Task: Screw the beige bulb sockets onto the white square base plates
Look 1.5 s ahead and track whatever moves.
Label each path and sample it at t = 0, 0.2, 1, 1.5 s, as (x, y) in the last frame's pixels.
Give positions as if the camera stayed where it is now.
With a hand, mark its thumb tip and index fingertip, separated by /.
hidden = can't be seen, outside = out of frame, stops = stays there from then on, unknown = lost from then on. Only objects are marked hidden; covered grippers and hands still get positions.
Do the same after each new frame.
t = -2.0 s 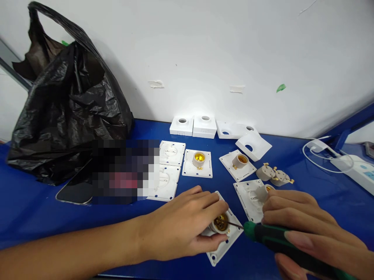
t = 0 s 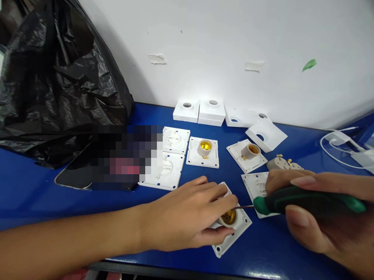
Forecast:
green and black screwdriver: (304, 204) (294, 191) (283, 176) (276, 173)
right hand: (272, 202)/(278, 191) (264, 190)/(283, 170) (265, 178)/(282, 160) (262, 174)/(273, 157)

